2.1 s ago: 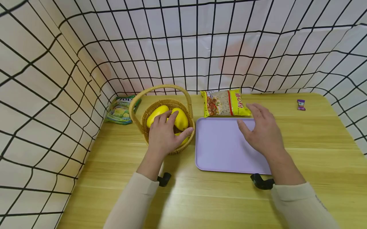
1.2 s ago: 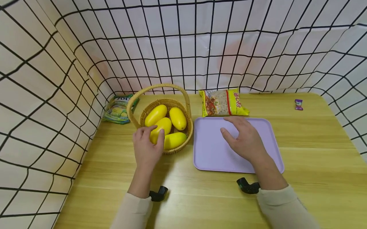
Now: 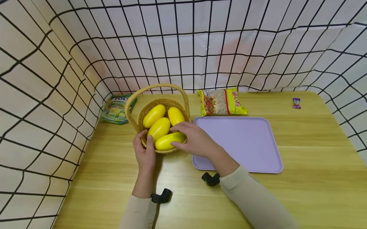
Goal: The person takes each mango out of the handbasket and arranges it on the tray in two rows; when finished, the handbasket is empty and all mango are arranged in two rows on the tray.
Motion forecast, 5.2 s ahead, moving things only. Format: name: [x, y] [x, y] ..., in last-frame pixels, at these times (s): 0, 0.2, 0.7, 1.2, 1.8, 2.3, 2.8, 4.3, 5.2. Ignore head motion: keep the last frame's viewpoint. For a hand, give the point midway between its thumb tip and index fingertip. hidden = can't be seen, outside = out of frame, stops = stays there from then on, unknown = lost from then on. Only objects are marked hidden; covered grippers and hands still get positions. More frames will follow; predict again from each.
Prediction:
yellow mango: [170, 141] [169, 142] [169, 142] [169, 142] [168, 142] [168, 142] [168, 142] [202, 122] [217, 118]
right hand: [174, 137] [169, 139] [167, 142] [166, 142] [166, 142] [167, 142] [167, 142] [202, 119] [221, 112]

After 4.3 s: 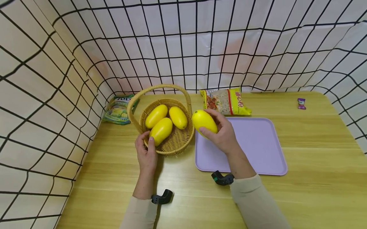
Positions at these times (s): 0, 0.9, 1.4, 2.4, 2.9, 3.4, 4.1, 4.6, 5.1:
yellow mango: [205, 123] [221, 119] [210, 124] [203, 129] stops
right hand: [205, 119] [224, 113] [211, 117] [206, 121] [206, 123] [207, 123] [204, 119] [179, 134] [163, 135]

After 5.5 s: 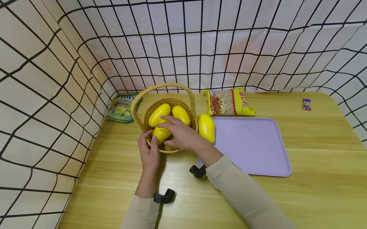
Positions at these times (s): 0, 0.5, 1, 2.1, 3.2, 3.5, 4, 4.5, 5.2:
yellow mango: [163, 132] [164, 134] [164, 135] [163, 135] [174, 129] [182, 130] [206, 130] [230, 123] [252, 125]
right hand: [164, 135] [163, 135] [165, 135] [164, 136] [173, 130] [180, 130] [206, 123] [235, 113] [255, 111]

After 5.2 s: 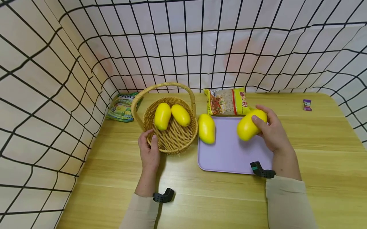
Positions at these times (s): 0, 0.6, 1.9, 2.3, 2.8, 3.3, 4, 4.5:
yellow mango: [252, 125] [256, 129] stops
right hand: [255, 111] [260, 117] [264, 119] [263, 119] [266, 117] [273, 108] [232, 119] [202, 129]

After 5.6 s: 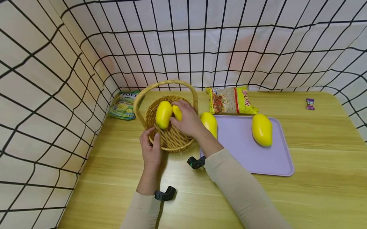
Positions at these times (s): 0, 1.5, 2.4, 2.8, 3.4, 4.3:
yellow mango: [179, 114] [175, 117] [174, 117] [173, 117] [173, 113] [188, 121]
right hand: [174, 110] [170, 115] [171, 117] [170, 117] [170, 114] [185, 122]

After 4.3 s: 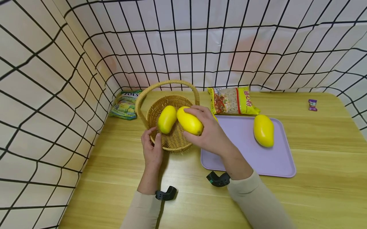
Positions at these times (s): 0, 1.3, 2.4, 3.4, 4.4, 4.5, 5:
yellow mango: [190, 121] [232, 129] [213, 154] [209, 154] stops
right hand: [186, 122] [237, 123] [213, 138] [210, 143] stops

